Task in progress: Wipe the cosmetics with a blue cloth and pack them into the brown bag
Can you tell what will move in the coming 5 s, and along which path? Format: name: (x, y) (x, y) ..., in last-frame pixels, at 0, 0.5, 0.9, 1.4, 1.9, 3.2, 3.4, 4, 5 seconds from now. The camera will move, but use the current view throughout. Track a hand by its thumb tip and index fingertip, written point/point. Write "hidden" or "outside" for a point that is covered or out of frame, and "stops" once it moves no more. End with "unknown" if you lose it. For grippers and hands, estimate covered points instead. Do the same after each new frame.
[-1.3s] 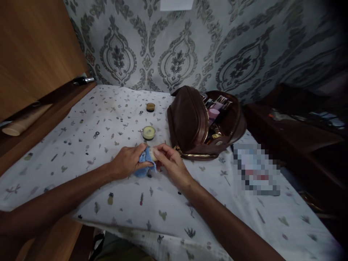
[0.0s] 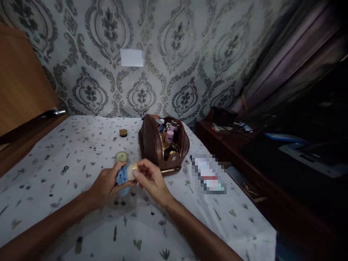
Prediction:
blue cloth: (122, 177) (158, 161) (148, 170) (154, 153) (153, 155) (119, 158) (124, 158) (116, 168) (118, 176)
small cream-colored jar: (132, 171) (182, 139) (184, 140) (173, 138) hidden hidden hidden hidden hidden
round green jar: (121, 158) (121, 158) (121, 158) (121, 158) (121, 158) (124, 156) (125, 159) (126, 166) (125, 163)
left hand: (132, 179)/(129, 168) (159, 159)/(168, 148) (151, 166)/(157, 158) (156, 164)/(169, 157) (155, 162)/(169, 159) (124, 148)/(120, 141) (126, 161)/(127, 152) (123, 159)/(120, 161) (123, 165)/(125, 159)
right hand: (131, 170)/(134, 171) (182, 142)/(182, 137) (183, 143)/(183, 134) (173, 140)/(171, 137) (163, 146)/(166, 145) (162, 146)/(156, 146) (132, 174)/(125, 165) (120, 174)/(123, 160) (124, 171)/(127, 163)

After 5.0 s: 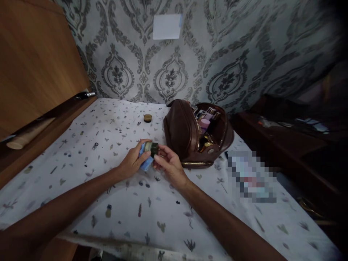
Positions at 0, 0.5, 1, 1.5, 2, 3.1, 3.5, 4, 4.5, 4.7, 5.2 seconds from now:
blue cloth: (145, 159) (144, 160) (149, 155) (147, 155) (147, 159) (143, 153) (141, 156) (154, 146) (195, 121) hidden hidden
round green jar: (151, 149) (155, 153) (154, 161) (153, 162) (151, 161) (152, 156) (148, 160) (158, 158) (222, 130) (241, 114) (206, 120)
left hand: (152, 150)/(152, 144) (149, 143)/(146, 154) (159, 166)/(157, 146) (153, 154)/(151, 158) (150, 146)/(143, 159) (144, 142)/(149, 138) (146, 139)/(151, 152) (161, 129)/(158, 144) (211, 111)/(200, 122) (209, 111)/(204, 114) (197, 120)/(186, 124)
right hand: (154, 155)/(154, 148) (152, 157)/(154, 150) (149, 167)/(152, 154) (146, 169)/(153, 159) (144, 168)/(152, 161) (146, 165)/(152, 150) (142, 171)/(145, 150) (155, 163)/(155, 145) (212, 137)/(226, 113) (232, 119)/(241, 103) (205, 126)/(204, 112)

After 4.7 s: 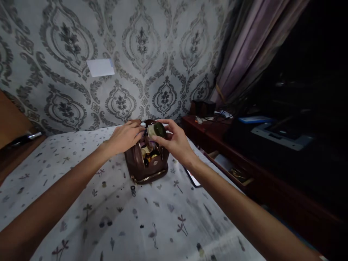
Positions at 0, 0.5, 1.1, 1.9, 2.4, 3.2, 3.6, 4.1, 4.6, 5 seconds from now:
round green jar: (157, 131) (148, 136) hidden hidden hidden (141, 139) stops
left hand: (142, 132)/(143, 133) (139, 139)/(134, 144) (138, 138)/(134, 143) (140, 137)/(136, 141) (135, 130)/(137, 133) (108, 142)/(110, 136) (107, 143)/(110, 140) stops
right hand: (151, 138)/(155, 124) (148, 142)/(144, 131) (144, 139)/(142, 138) (146, 141)/(142, 138) (144, 143)/(143, 139) (144, 137)/(144, 140) (143, 140)/(141, 140) (146, 140)/(143, 139) (142, 137)/(137, 131) (143, 139)/(137, 130)

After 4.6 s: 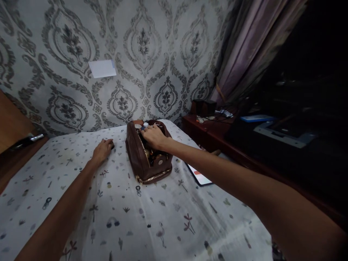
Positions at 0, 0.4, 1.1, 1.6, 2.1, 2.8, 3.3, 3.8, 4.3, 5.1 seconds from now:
blue cloth: hidden hidden hidden (105, 157) (112, 166) (114, 178) (104, 187) (100, 194) (110, 187) (109, 187)
small dark jar with gold lid: (111, 145) (111, 145) (112, 145) (111, 152) (119, 166) (122, 181) (112, 185) (105, 190) (119, 182) (117, 179)
left hand: (110, 144)/(112, 140) (110, 144)/(112, 140) (110, 148)/(114, 141) (108, 152)/(112, 148) (115, 162)/(117, 163) (118, 178)/(122, 175) (112, 179)/(116, 178) (95, 174)/(108, 182) (119, 194)/(116, 173) (118, 184)/(107, 183)
right hand: (145, 137)/(140, 132) (146, 139)/(140, 130) (151, 141)/(149, 146) (119, 187)/(116, 186) (118, 176)/(119, 161) (109, 193)/(117, 175) (111, 180)/(114, 182) (107, 188)/(112, 184) (109, 190)/(115, 177) (112, 184)/(118, 177)

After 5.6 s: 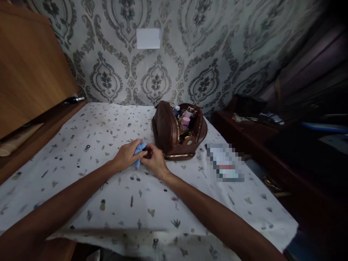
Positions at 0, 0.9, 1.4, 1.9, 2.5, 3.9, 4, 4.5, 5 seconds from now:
blue cloth: (139, 152) (137, 151) (131, 146) (136, 153) (135, 148) (135, 145) (136, 144) (136, 144) (138, 147)
small dark jar with gold lid: (147, 152) (145, 153) (138, 150) (141, 152) (143, 145) (142, 145) (142, 145) (141, 147) (143, 148)
left hand: (145, 151)/(142, 149) (145, 146)/(140, 150) (136, 135)/(132, 145) (141, 144)/(140, 148) (140, 141)/(139, 144) (146, 150)/(140, 141) (146, 149)/(140, 140) (145, 150)/(141, 138) (142, 147)/(147, 141)
right hand: (139, 157)/(141, 150) (138, 158)/(143, 146) (135, 155)/(140, 148) (142, 146)/(141, 154) (141, 148)/(145, 147) (147, 142)/(145, 145) (147, 143)/(145, 145) (144, 145)/(142, 144) (145, 145)/(144, 147)

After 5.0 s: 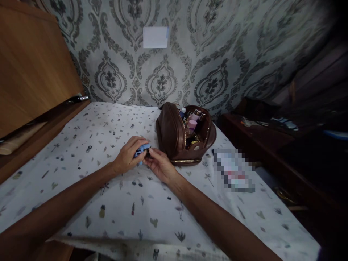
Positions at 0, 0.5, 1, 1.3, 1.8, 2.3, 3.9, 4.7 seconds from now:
blue cloth: (141, 151) (138, 151) (139, 157) (148, 161) (183, 158) (182, 167) (183, 165) (184, 164)
small dark jar with gold lid: (147, 152) (145, 149) (147, 152) (160, 153) (202, 162) (225, 147) (194, 135) hidden
left hand: (146, 151)/(151, 144) (146, 151)/(141, 148) (145, 140)/(142, 152) (162, 139)/(147, 153) (195, 143)/(194, 151) (186, 156)/(187, 141) (182, 160)/(194, 148) (183, 161)/(194, 147)
right hand: (149, 150)/(148, 150) (149, 151)/(149, 150) (143, 158)/(143, 144) (156, 162)/(158, 142) (199, 173)/(204, 153) (225, 154)/(227, 137) (201, 141)/(195, 141) (187, 125)/(181, 120)

